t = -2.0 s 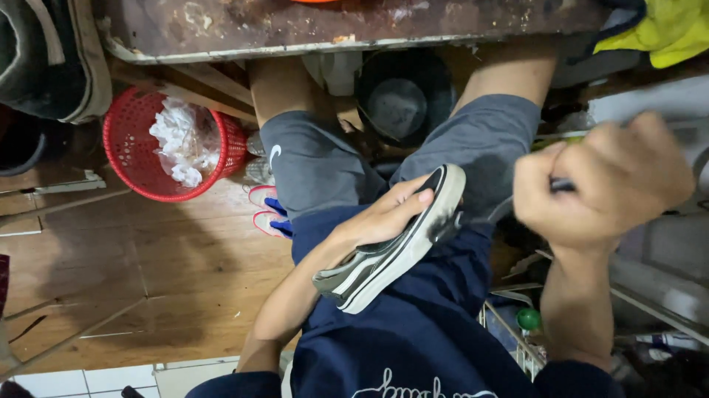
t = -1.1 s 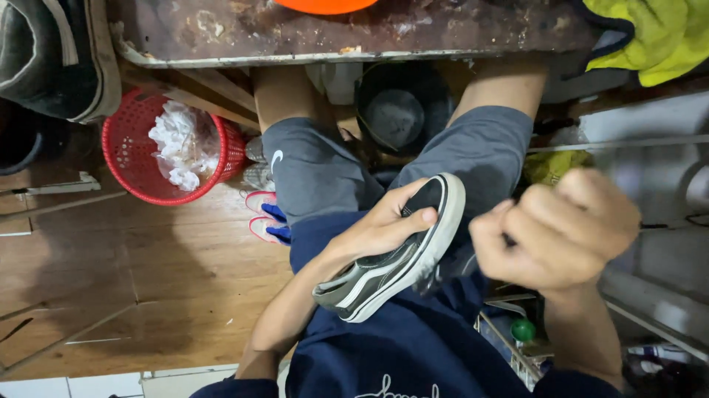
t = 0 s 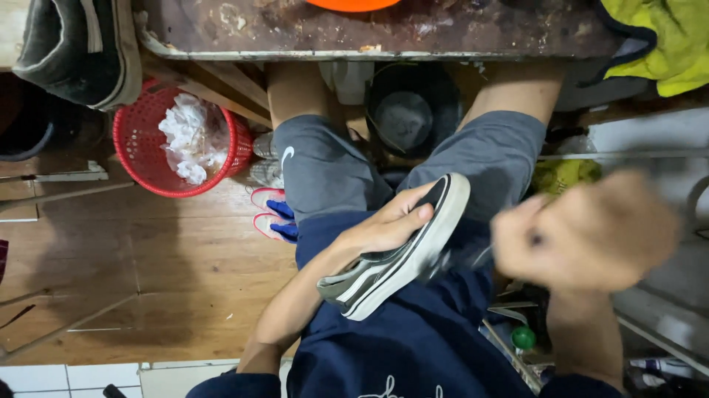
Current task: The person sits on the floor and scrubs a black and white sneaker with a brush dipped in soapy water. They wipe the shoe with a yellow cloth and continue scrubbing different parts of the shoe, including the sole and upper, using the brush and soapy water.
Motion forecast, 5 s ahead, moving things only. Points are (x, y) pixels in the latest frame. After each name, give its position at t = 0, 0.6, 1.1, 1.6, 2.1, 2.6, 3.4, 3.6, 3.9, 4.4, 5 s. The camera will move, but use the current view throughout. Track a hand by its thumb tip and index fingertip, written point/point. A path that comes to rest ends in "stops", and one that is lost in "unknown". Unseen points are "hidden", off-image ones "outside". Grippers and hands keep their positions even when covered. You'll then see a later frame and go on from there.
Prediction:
black and white sneaker: (399, 252) (396, 248) (394, 248) (380, 226) (385, 220) (393, 224) (363, 171) (362, 145) (346, 125) (326, 178) (379, 218)
black long-handled scrub brush: (490, 250) (513, 222) (513, 214) (511, 233) (519, 223) (523, 220) (401, 162) hidden hidden hidden (523, 186)
left hand: (429, 210)/(462, 195) (425, 204)/(456, 179) (421, 199)/(456, 202) (383, 166)/(443, 186) (385, 157)/(446, 180) (407, 161)/(462, 187) (355, 122)/(420, 152) (367, 93)/(424, 124) (360, 63)/(410, 93) (338, 110)/(385, 132) (438, 148)/(463, 189)
right hand: (548, 200)/(573, 250) (589, 179)/(599, 230) (581, 160)/(589, 215) (587, 173)/(571, 217) (588, 167)/(577, 208) (593, 163)/(582, 208) (397, 144)/(407, 154) (398, 128)/(408, 137) (395, 81)/(403, 89) (445, 69)/(440, 90) (569, 123)/(584, 188)

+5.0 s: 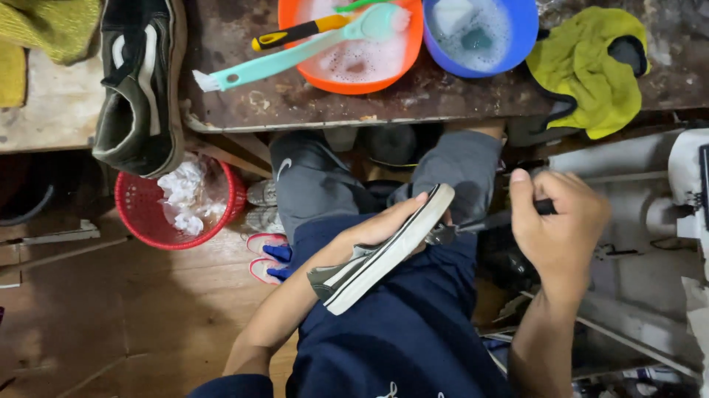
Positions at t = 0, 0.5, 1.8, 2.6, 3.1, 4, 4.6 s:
black long-handled scrub brush: (498, 220) (505, 217) (481, 193) (493, 211) (489, 203) (476, 218) (498, 183)
left hand: (427, 193)/(451, 224) (425, 191)/(449, 222) (425, 193)/(439, 217) (427, 207)/(432, 221) stops
right hand: (524, 171)/(542, 219) (514, 214)/(527, 204) (481, 181)/(482, 183) (484, 205)/(490, 204) (492, 192)/(494, 191) (465, 209)/(473, 215) (496, 171)/(503, 176)

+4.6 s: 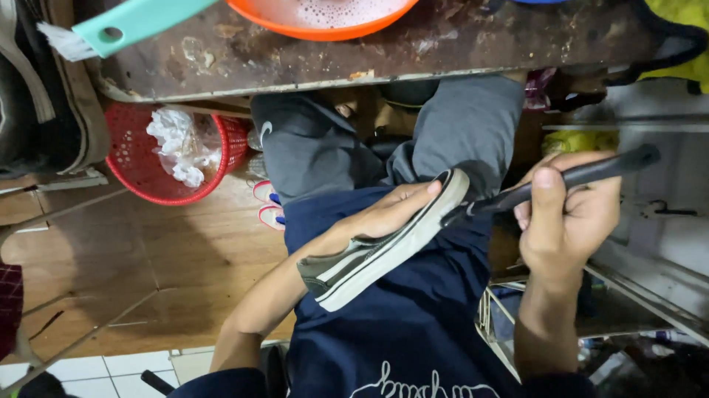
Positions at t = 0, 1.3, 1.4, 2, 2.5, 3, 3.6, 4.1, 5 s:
black and white sneaker: (387, 247) (392, 258) stops
black long-handled scrub brush: (545, 186) (534, 218) (533, 219) (538, 211) (510, 244) (501, 238) (541, 209) (544, 201) (514, 240)
left hand: (439, 187)/(448, 207) (450, 207)/(467, 205) (452, 214)/(460, 215) (451, 216)/(461, 211) (450, 214)/(461, 208) (454, 211)/(455, 212) (461, 210)/(453, 215) (455, 205)/(452, 211) (449, 203)/(459, 204)
right hand: (545, 169)/(555, 172) (532, 207)/(529, 208) (533, 206)/(532, 210) (535, 198)/(528, 201) (495, 235)/(495, 232) (488, 228)/(489, 228) (541, 192)/(535, 203) (553, 183)/(545, 191) (515, 228)/(508, 226)

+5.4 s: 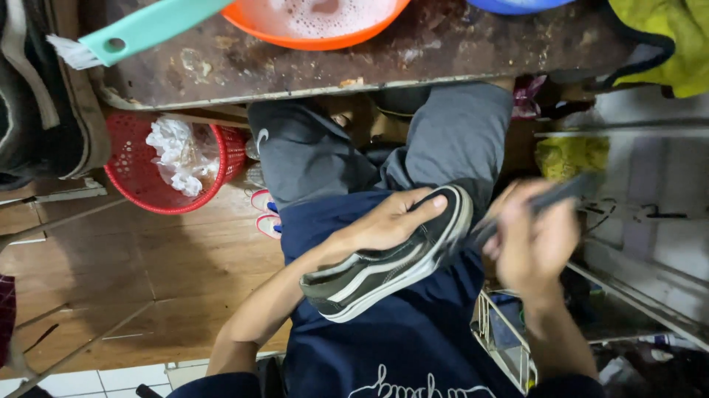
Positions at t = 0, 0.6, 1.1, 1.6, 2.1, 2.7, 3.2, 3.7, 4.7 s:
black and white sneaker: (391, 261) (395, 262) (395, 263) (394, 265) (391, 260) (382, 257) (393, 246) (391, 245) (393, 250)
black long-handled scrub brush: (515, 212) (519, 211) (515, 220) (510, 212) (498, 230) (534, 194) (568, 215) (528, 266) (496, 283)
left hand: (443, 202)/(450, 213) (447, 205)/(444, 221) (445, 203)/(442, 220) (443, 206)/(441, 222) (442, 199)/(447, 215) (432, 198)/(449, 211) (440, 199)/(463, 196) (443, 192)/(428, 209) (451, 204)/(442, 223)
right hand: (514, 199)/(514, 203) (517, 197)/(517, 198) (506, 208)/(507, 209) (497, 206)/(497, 204) (485, 226)/(487, 220) (530, 194)/(523, 197) (615, 217)/(585, 224) (517, 266)/(508, 266) (532, 287)/(487, 282)

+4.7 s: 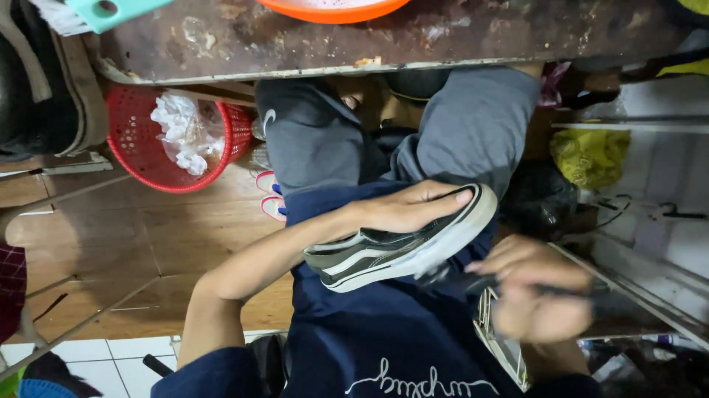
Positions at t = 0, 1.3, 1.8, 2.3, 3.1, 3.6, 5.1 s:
black long-handled scrub brush: (512, 285) (561, 230) (535, 246) (533, 238) (517, 241) (521, 244) (529, 240)
left hand: (467, 198)/(456, 217) (477, 195)/(476, 217) (475, 195)/(454, 213) (474, 193)/(455, 213) (484, 205)/(482, 218) (479, 198)/(474, 215) (466, 184)/(448, 209)
right hand: (552, 292)/(502, 283) (552, 225)/(557, 222) (536, 228)/(542, 225) (545, 212)/(542, 211) (517, 216)/(516, 226) (517, 224)/(519, 222) (534, 232)/(537, 226)

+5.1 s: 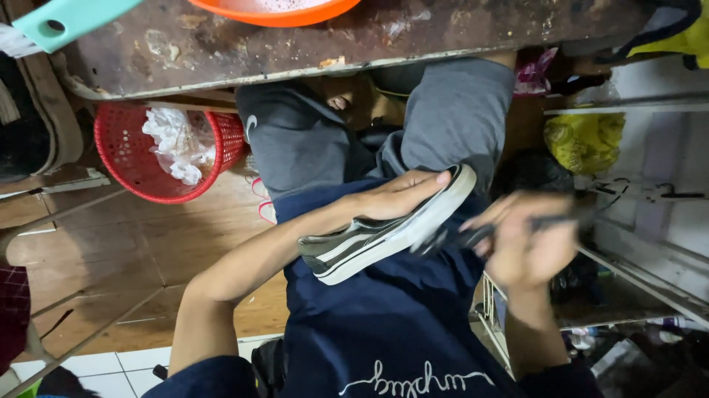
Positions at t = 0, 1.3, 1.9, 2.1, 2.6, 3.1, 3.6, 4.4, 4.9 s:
black long-handled scrub brush: (504, 229) (541, 205) (533, 215) (560, 186) (568, 186) (564, 184) (561, 185) (529, 227) (504, 232)
left hand: (447, 176)/(432, 202) (461, 186)/(468, 208) (463, 189)/(470, 202) (466, 190)/(466, 208) (463, 192)/(460, 209) (461, 189)/(464, 205) (461, 186)/(456, 204) (452, 177)/(449, 202) (451, 181)/(447, 208)
right hand: (508, 220)/(512, 214) (544, 197)/(529, 203) (540, 187)/(538, 194) (564, 182)/(548, 186) (558, 185)/(555, 193) (548, 187)/(545, 186) (550, 183)/(549, 190) (537, 195)/(522, 203) (524, 199)/(497, 216)

